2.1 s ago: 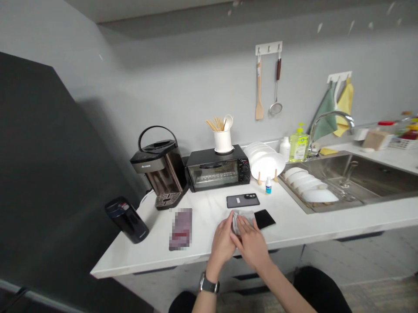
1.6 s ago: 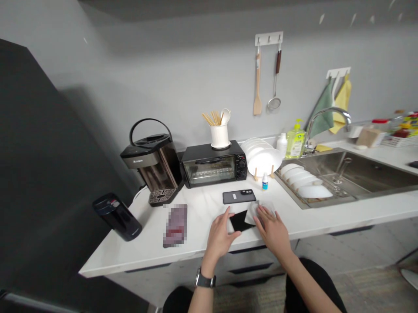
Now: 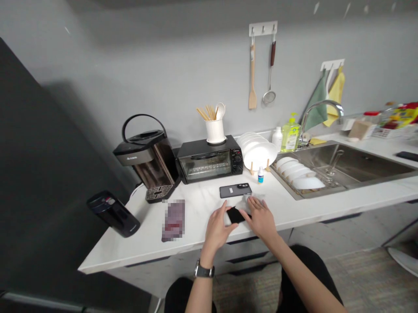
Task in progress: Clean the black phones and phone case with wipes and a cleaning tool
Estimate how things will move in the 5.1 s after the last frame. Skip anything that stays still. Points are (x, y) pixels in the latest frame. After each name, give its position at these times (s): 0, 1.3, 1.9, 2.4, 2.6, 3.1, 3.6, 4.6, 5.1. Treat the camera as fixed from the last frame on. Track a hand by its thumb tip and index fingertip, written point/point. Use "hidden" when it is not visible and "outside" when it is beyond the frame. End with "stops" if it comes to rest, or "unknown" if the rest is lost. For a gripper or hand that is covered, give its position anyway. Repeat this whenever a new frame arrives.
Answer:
white cleaning wipe: (250, 204) (257, 202) (256, 204) (250, 206) (249, 205) (249, 205) (257, 203) (235, 213) (245, 207)
right hand: (241, 210)/(244, 200) (250, 210)/(251, 200) (252, 214)/(251, 203) (247, 216)/(244, 205) (241, 219)/(243, 204) (241, 220)/(243, 203) (249, 219)/(251, 201) (232, 226)/(231, 211) (241, 219)/(239, 206)

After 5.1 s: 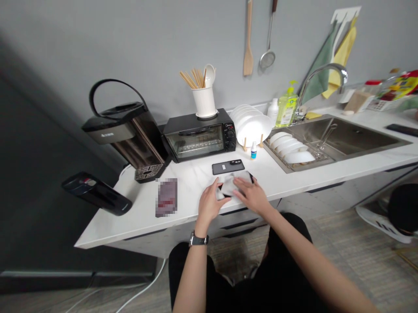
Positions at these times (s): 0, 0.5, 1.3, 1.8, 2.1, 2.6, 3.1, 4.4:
white cleaning wipe: (236, 183) (233, 180) (240, 187) (242, 184) (231, 182) (230, 186) (232, 186) (264, 171)
left hand: (226, 198)/(219, 177) (226, 198)/(219, 178) (226, 198)/(220, 177) (226, 197)/(220, 178) (226, 197)/(220, 179) (224, 198)/(220, 179) (227, 198)/(220, 178) (224, 174)/(222, 161)
right hand: (232, 194)/(231, 182) (231, 189)/(229, 181) (228, 200)/(231, 184) (230, 197)/(235, 181) (230, 190)/(228, 181) (225, 197)/(223, 187) (225, 199)/(225, 183) (258, 178)/(255, 168)

